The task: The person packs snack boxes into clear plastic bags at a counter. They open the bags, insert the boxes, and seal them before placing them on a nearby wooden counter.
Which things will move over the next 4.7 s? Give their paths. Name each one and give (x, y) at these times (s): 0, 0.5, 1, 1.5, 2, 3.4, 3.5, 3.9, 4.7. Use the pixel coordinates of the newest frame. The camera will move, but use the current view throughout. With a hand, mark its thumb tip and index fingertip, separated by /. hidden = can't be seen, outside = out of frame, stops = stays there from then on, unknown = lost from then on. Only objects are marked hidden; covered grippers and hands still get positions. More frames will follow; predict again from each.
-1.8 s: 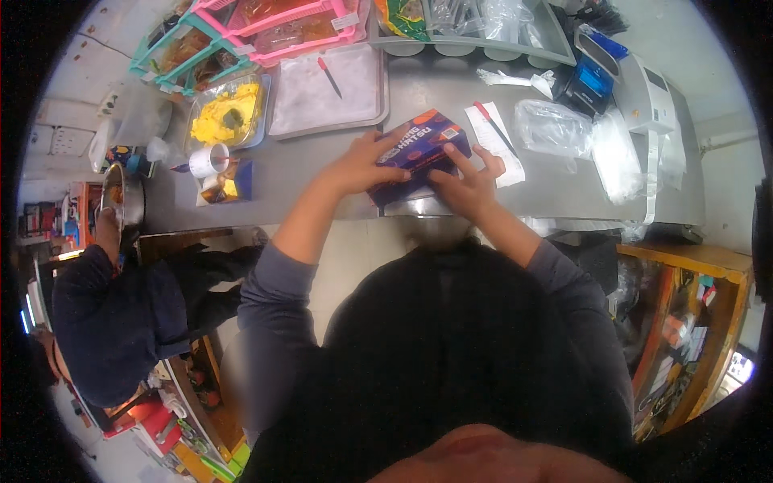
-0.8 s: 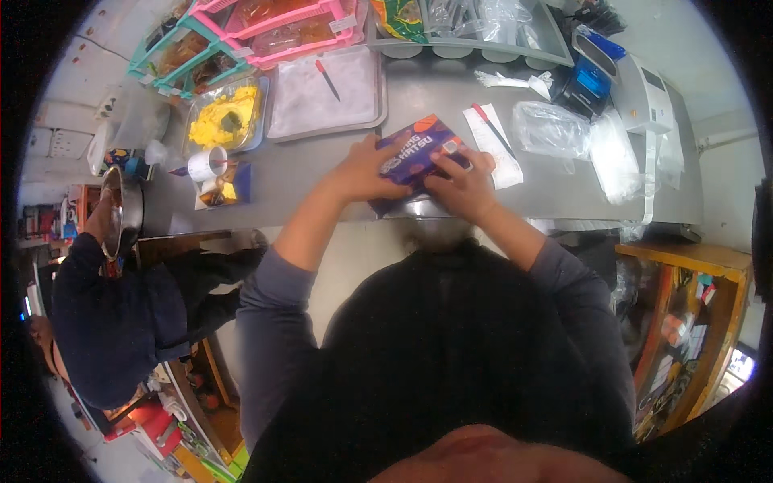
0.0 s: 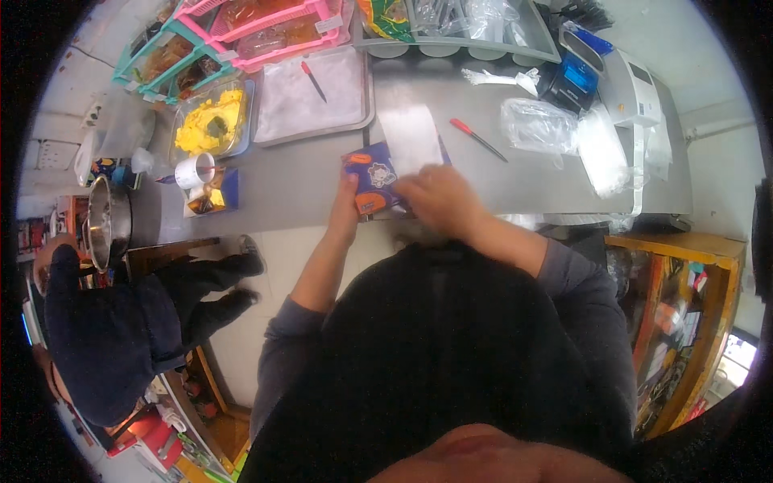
purple and orange snack box: (393, 176) (400, 173) (384, 178) (518, 146) (530, 122) (531, 121) (531, 121) (533, 123) (535, 139)
white paper receipt: (412, 140) (401, 170) (383, 175) (517, 147) (533, 123) (527, 123) (527, 123) (528, 125) (527, 147)
clear plastic bag: (539, 126) (539, 126) (539, 126) (539, 126) hidden (523, 141) (524, 142) (556, 143) (546, 155)
left hand: (350, 172)/(356, 163) (345, 175)/(339, 163) (318, 167)/(321, 162) (475, 128)/(463, 136) (502, 131)/(487, 115) (478, 116)/(479, 119) (483, 114)/(477, 117) (546, 129)/(542, 85) (544, 151)/(552, 111)
right hand: (418, 201)/(403, 185) (464, 167)/(468, 146) (465, 155)/(454, 147) (555, 162)/(544, 132) (563, 140)/(555, 123) (564, 145)/(562, 145) (563, 143)/(561, 143) (577, 136)/(573, 136) (559, 124)/(561, 122)

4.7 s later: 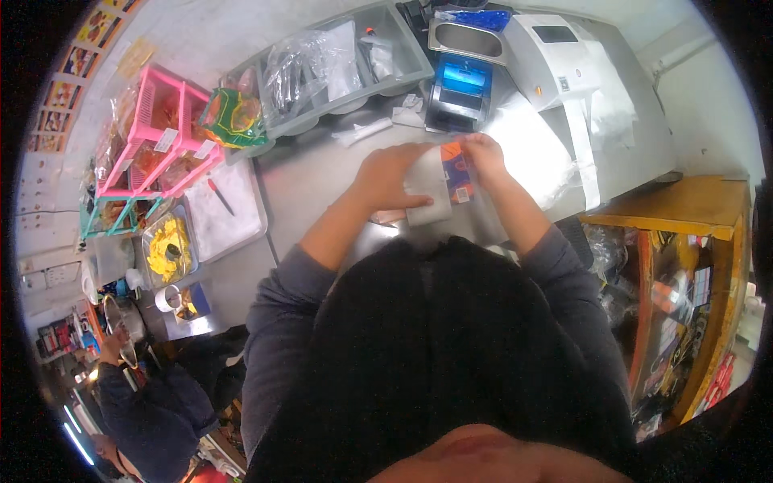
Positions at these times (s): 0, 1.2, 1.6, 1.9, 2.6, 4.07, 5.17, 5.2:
purple and orange snack box: (423, 184) (418, 166) (416, 168) (415, 169) (421, 178) (413, 168) (330, 247) (330, 247)
white paper receipt: (428, 186) (418, 158) (420, 158) (419, 159) (422, 170) (411, 169) (345, 240) (345, 239)
clear plastic bag: (457, 181) (414, 172) (413, 172) (407, 172) (426, 165) (407, 150) (337, 240) (337, 239)
left hand: (427, 201)/(430, 147) (380, 203)/(375, 206) (394, 209)/(376, 203) (394, 216)/(366, 204) (374, 180)/(371, 176) (427, 127)/(403, 122) (320, 242)/(308, 235) (323, 240)/(309, 235)
right hand: (460, 142)/(463, 138) (432, 198)/(427, 178) (432, 200)/(427, 180) (430, 201)/(427, 179) (498, 132)/(494, 119) (467, 218)/(467, 207) (347, 131)/(344, 126) (348, 130)/(346, 126)

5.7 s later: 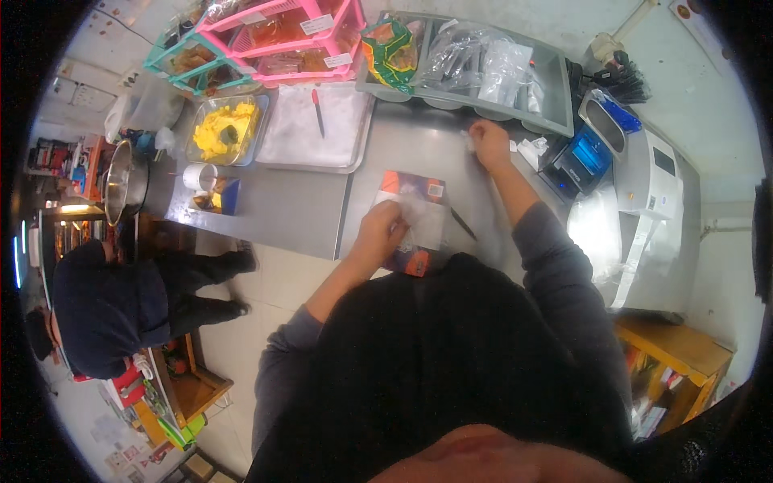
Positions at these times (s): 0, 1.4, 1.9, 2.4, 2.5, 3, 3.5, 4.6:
clear plastic bag: (411, 220) (413, 221) (414, 212) (416, 219) (417, 216) (424, 211) stops
small white sealing strip: (470, 135) (447, 186) (436, 189) (424, 192) (430, 192) (438, 195) stops
left hand: (413, 222)/(402, 216) (393, 224)/(411, 216) (405, 210)/(407, 197) (415, 213)/(415, 198) (419, 214)/(420, 199) (428, 214)/(430, 209) stops
right hand: (473, 131)/(473, 130) (443, 188)/(446, 186) (430, 223)/(425, 218) (428, 210)/(420, 208) (431, 206)/(426, 202) (443, 202)/(442, 198) stops

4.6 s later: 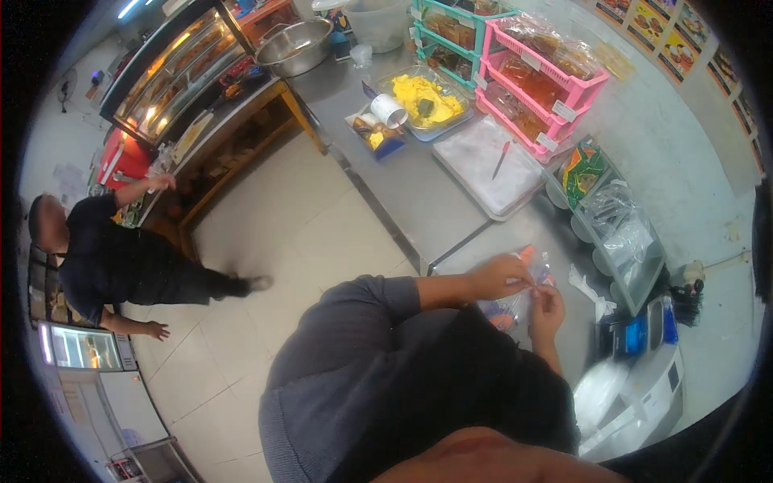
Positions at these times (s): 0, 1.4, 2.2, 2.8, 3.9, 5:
purple and orange snack box: (513, 289) (504, 284) (527, 479) outside hidden hidden
white paper receipt: hidden (503, 273) (539, 469) outside hidden hidden
clear plastic bag: (521, 286) (503, 286) (519, 479) outside hidden hidden
left hand: (524, 289)/(529, 285) (470, 246)/(473, 241) (566, 409)/(546, 447) outside outside (415, 431)/(419, 421)
right hand: (534, 293)/(537, 289) (519, 286)/(527, 272) outside outside unknown

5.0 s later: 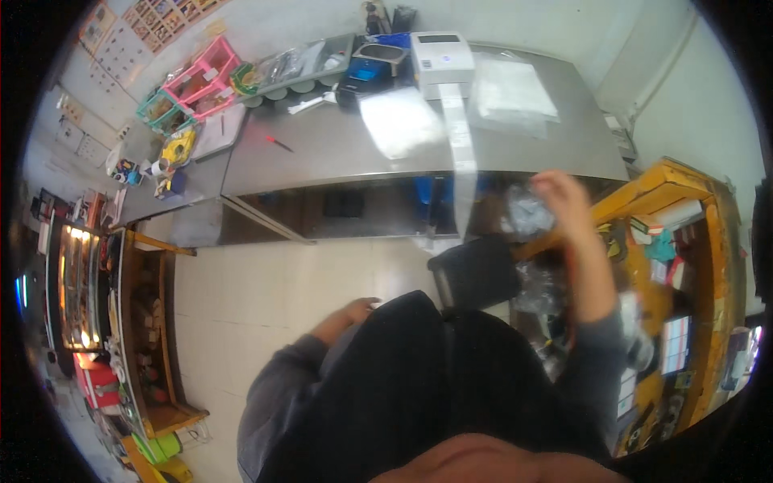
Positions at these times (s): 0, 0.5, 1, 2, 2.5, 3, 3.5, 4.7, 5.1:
clear plastic bag: hidden (419, 126) (421, 129) (324, 155) (256, 319) (273, 287) (291, 220) (241, 141) (261, 102)
left hand: (384, 315)/(384, 308) (300, 305)/(298, 298) (297, 282)/(297, 274) (318, 174)/(335, 161) (237, 341)/(247, 320) (278, 298)/(285, 290) (278, 244)/(275, 228) (244, 161)/(243, 144) (246, 131)/(254, 114)
right hand: (550, 190)/(546, 184) (454, 147)/(450, 143) (457, 144)/(461, 142) (363, 150)/(367, 140) (286, 264)/(280, 267) (288, 303)/(288, 292) (333, 194)/(330, 180) (264, 129)/(262, 116) (303, 107)/(303, 91)

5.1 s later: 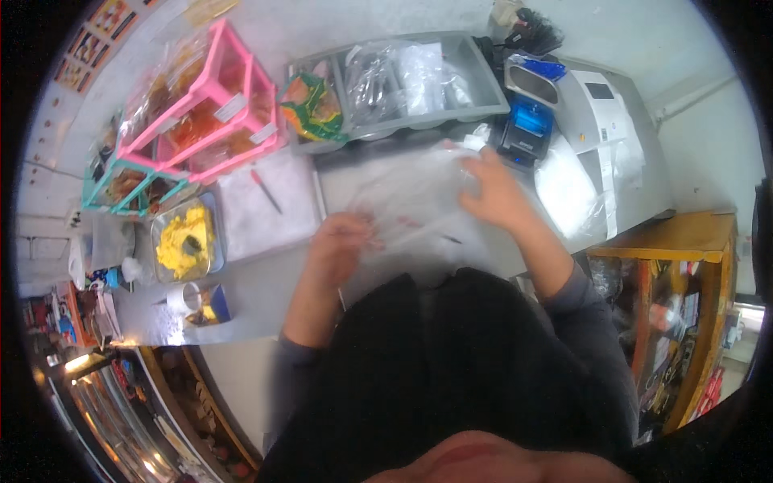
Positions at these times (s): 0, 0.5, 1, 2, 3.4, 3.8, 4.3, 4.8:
red and black pen: (430, 231) (430, 231) (430, 231) (430, 231) (349, 296) (267, 282) (292, 262) (281, 265)
clear plastic bag: (413, 199) (402, 171) (395, 172) (393, 168) (382, 188) stops
white paper order slip: hidden hidden hidden hidden (274, 299) (274, 298) (274, 298) (272, 280)
left hand: (362, 241)/(367, 206) (367, 210)/(350, 174) (371, 210)/(361, 177) (380, 197)/(362, 159) (296, 313)/(268, 291) (301, 314)/(268, 290) (300, 311)/(268, 288) (228, 316)/(213, 314)
right hand: (470, 191)/(459, 157) (455, 148)/(445, 134) (461, 90)/(468, 89) (406, 183)/(399, 173) (347, 296)/(347, 291) (277, 294)/(279, 289) (298, 272)/(294, 270) (301, 273)/(297, 257)

